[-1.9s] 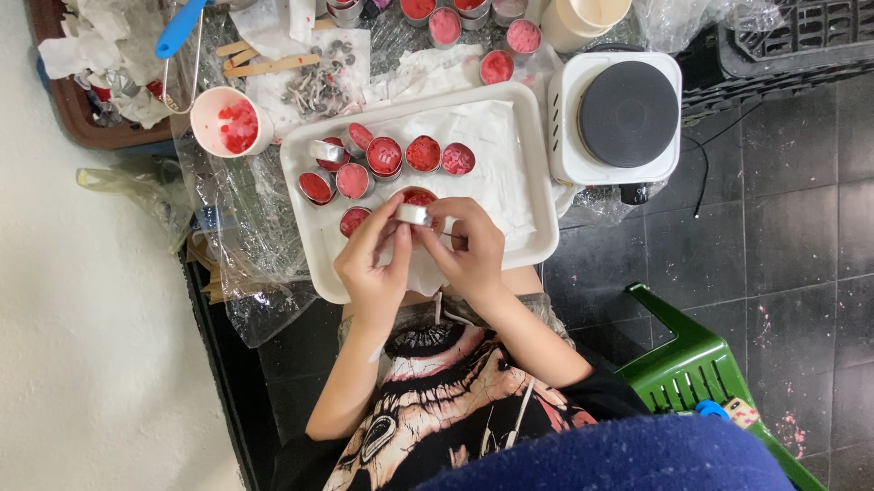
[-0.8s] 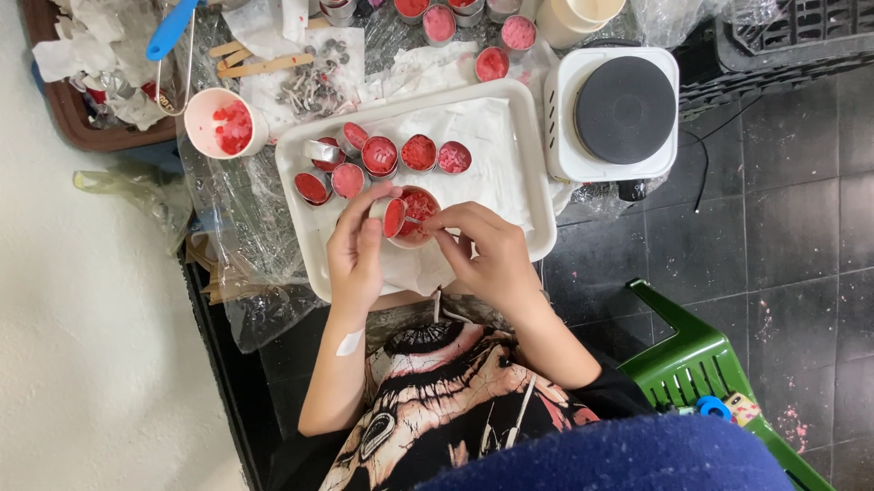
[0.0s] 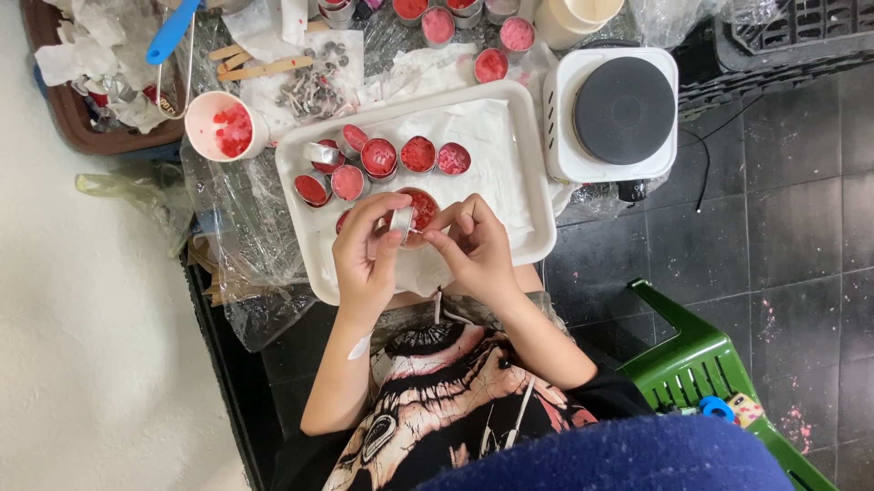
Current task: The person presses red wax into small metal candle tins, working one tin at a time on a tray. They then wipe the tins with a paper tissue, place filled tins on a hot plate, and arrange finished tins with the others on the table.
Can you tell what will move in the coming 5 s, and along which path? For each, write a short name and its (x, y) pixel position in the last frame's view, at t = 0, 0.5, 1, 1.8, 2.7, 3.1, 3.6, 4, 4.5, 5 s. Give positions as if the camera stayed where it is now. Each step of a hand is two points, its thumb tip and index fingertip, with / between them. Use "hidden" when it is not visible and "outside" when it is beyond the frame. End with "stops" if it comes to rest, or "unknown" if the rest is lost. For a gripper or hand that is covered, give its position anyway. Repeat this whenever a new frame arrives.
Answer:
small metal candle tin: (402, 224) (394, 221) (391, 224) (397, 235) (397, 230) (367, 216) (379, 222) (376, 221) (383, 221) (406, 219)
thin metal scraping tool: (417, 232) (413, 234) (416, 236) (421, 243) (413, 240) (430, 227) (428, 225) (426, 223) (423, 221) (440, 217)
left hand: (400, 230)/(401, 200) (392, 217)/(395, 198) (375, 213)/(390, 203) (370, 206)/(414, 220) (379, 209)/(414, 217) (340, 190)/(382, 196) (347, 196)/(395, 202) (342, 194)/(395, 202) (354, 192)/(401, 202) (421, 235)/(395, 196)
right hand: (430, 233)/(464, 231) (429, 236)/(465, 235) (437, 242)/(455, 237) (437, 249)/(457, 257) (427, 240)/(464, 239) (443, 230)/(479, 233) (448, 234)/(431, 215) (447, 241)/(413, 220) (445, 231)/(431, 207) (458, 227)/(457, 216)

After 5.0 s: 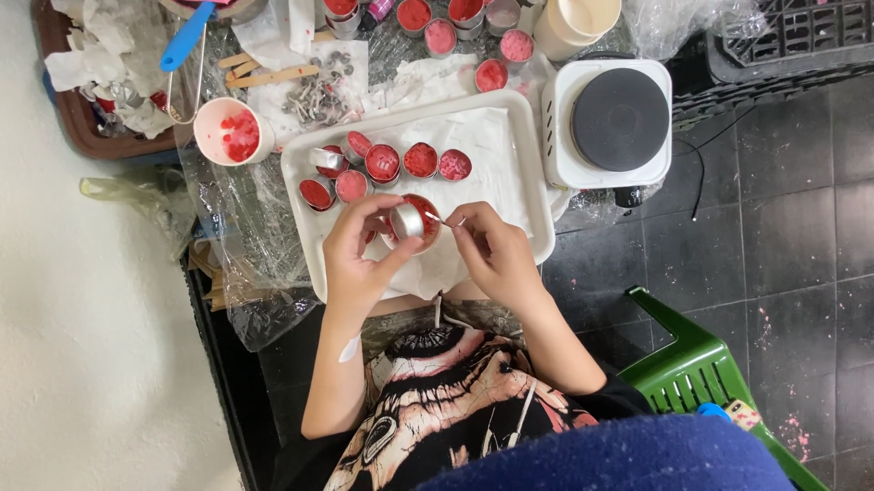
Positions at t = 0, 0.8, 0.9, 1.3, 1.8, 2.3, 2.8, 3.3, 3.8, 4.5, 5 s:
small metal candle tin: (406, 221) (398, 221) (398, 220) (401, 219) (398, 217) (391, 226) (374, 90) (379, 70) (393, 76) hidden hidden
thin metal scraping tool: (438, 220) (436, 219) (436, 219) (437, 219) (436, 219) (433, 213) (424, 228) (464, 178) (469, 172) (476, 175) hidden
left hand: (421, 237)/(395, 199) (418, 231)/(381, 200) (417, 231)/(379, 198) (419, 231)/(381, 197) (403, 234)/(384, 201) (403, 244)/(372, 205) (391, 102)/(369, 41) (350, 88)/(377, 58) (403, 97)/(387, 41) (462, 63)/(449, 29) (330, 215)/(320, 177)
right hand: (457, 230)/(456, 219) (428, 232)/(430, 224) (429, 233)/(431, 223) (429, 234)/(433, 222) (432, 228)/(431, 213) (428, 222)/(430, 210) (409, 229)/(403, 213) (469, 186)/(461, 166) (473, 185)/(471, 160) (475, 190)/(473, 168) (451, 195)/(468, 162)

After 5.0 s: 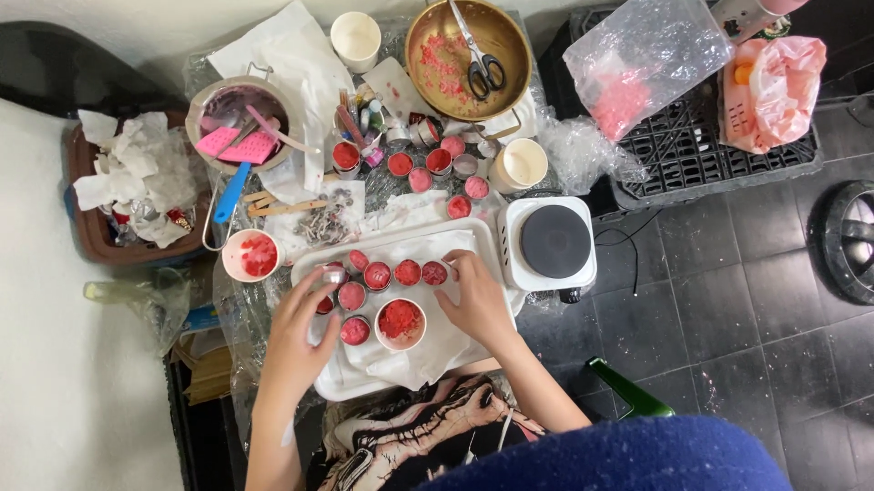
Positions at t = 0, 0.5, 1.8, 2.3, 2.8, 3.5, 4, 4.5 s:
metal tin of mottled red wax: (434, 273) (444, 264) (403, 208) hidden hidden hidden hidden hidden
metal tin of red wax: (407, 273) (407, 273) (410, 269) (408, 204) (412, 194) (403, 193) stops
metal tin of red wax: (376, 276) (376, 276) (385, 275) (369, 200) (382, 192) (376, 188) stops
metal tin of pink-red wax: (358, 259) (358, 259) (358, 259) (358, 259) (358, 259) (358, 259) (383, 257) (445, 199)
small metal candle tin: (333, 274) (340, 267) (377, 203) hidden hidden hidden hidden hidden
left hand: (339, 316)/(333, 285) (335, 278)/(335, 254) (382, 294)/(392, 261) (379, 221)/(375, 186) (387, 217)/(381, 162) (371, 316)/(351, 270) (366, 298)/(354, 277) (355, 286)/(352, 281)
right hand: (438, 295)/(452, 268) (437, 282)/(447, 254) (418, 288)/(416, 258) (402, 224)/(407, 190) (410, 219)/(418, 182) (395, 295)/(399, 270) (377, 270)/(375, 243) (434, 211)/(456, 181)

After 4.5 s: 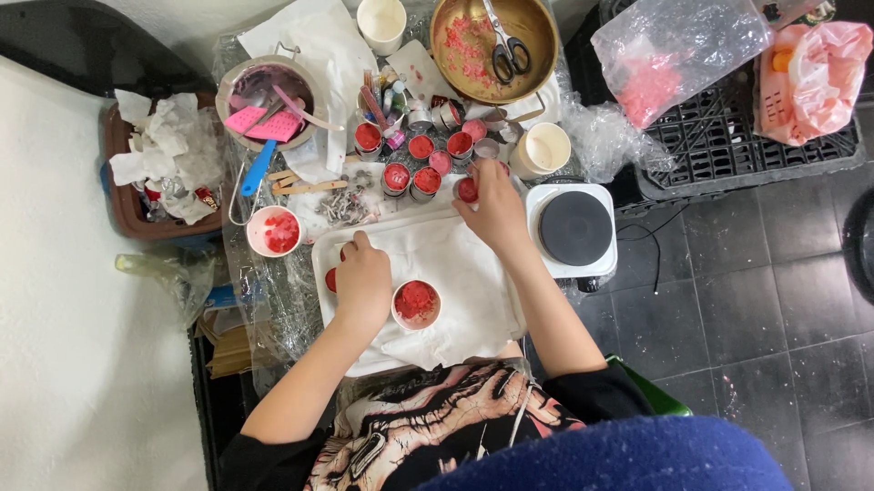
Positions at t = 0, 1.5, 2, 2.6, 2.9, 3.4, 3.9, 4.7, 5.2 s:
metal tin of pink-red wax: (467, 190) (446, 184) (449, 182) (445, 183) (445, 183) (445, 183) (445, 183) hidden hidden
metal tin of pink wax: hidden (373, 309) (373, 309) (373, 309) (367, 311) hidden hidden (447, 187) (446, 184)
metal tin of red wax: (332, 280) (332, 280) (332, 280) (332, 280) (335, 284) (332, 283) (371, 157) stops
left hand: (373, 274)/(370, 269) (373, 196)/(372, 161) (373, 196)/(374, 154) (337, 271)/(327, 235) (346, 303)/(340, 243) (349, 289)/(330, 252) (384, 170)/(368, 138) (378, 180)/(367, 141) (378, 186)/(366, 130)
right hand: (454, 202)/(478, 172) (444, 200)/(453, 157) (445, 190)/(459, 154) (428, 209)/(446, 206) (364, 327)/(359, 300) (367, 316)/(373, 303) (366, 307)/(367, 294) (449, 202)/(448, 175) (444, 199)/(441, 145)

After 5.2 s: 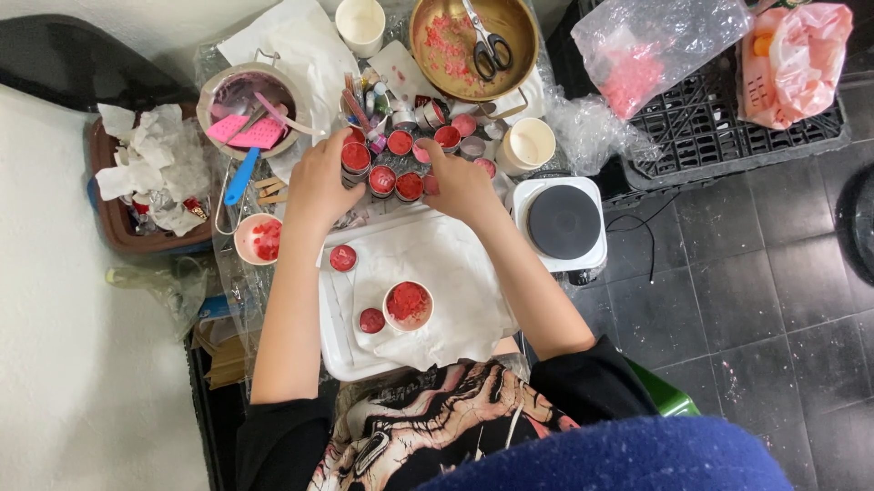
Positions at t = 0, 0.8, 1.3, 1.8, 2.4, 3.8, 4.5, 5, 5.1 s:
paper cup full of red wax: (407, 306) (407, 306) (407, 306) (407, 306) (407, 306) (325, 309) (313, 314) (285, 307) (260, 299)
white tray lined with tissue: (414, 292) (414, 292) (414, 292) (414, 292) (414, 292) (414, 292) (411, 293) (424, 305) (426, 309)
metal tin of red wax: (343, 258) (343, 259) (361, 194) (386, 176) stops
metal tin of mottled red wax: (371, 321) (356, 321) (395, 254) (439, 179) stops
left hand: (363, 187)/(347, 131) (340, 274)/(346, 244) (378, 210)/(359, 177) (382, 198)/(386, 154) (392, 214)/(376, 149) (355, 328)/(305, 267) (336, 329)/(293, 278) (315, 324)/(258, 275) (295, 310)/(224, 276)
right hand: (430, 198)/(425, 144) (371, 327)/(362, 323) (368, 321)/(357, 314) (428, 201)/(441, 138) (424, 205)/(440, 138) (468, 271)/(464, 257) (510, 317)/(531, 309) (531, 320)/(527, 316) (541, 321)/(536, 319)

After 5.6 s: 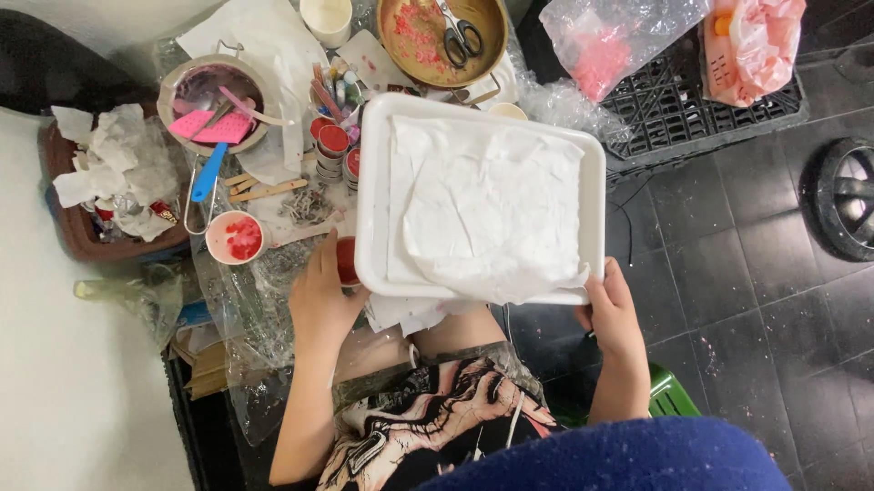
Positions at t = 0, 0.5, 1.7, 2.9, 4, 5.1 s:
thin metal scraping tool: hidden hidden hidden (456, 233) hidden (415, 251)
paper cup full of red wax: (347, 261) (391, 265) hidden (381, 242) (391, 249) (390, 256)
paper cup with red wax bits: (235, 237) (235, 237) (235, 237) (235, 237) (242, 230) (258, 248)
white tray lined with tissue: (482, 200) (500, 163) (680, 199) (660, 55) stops
clear plastic bag with pink wax: (617, 38) (617, 38) (653, 20) outside stops
left hand: (371, 283)/(333, 229) (410, 293)/(376, 233) (621, 78)/(627, 60) (336, 216)/(337, 195) (278, 241)/(198, 228) (296, 248)/(267, 243)
right hand: (589, 270)/(582, 270) (597, 256)/(591, 253) (690, 296)/(686, 297) (462, 250)/(445, 232) (385, 281)/(396, 215) (454, 87)/(448, 60)

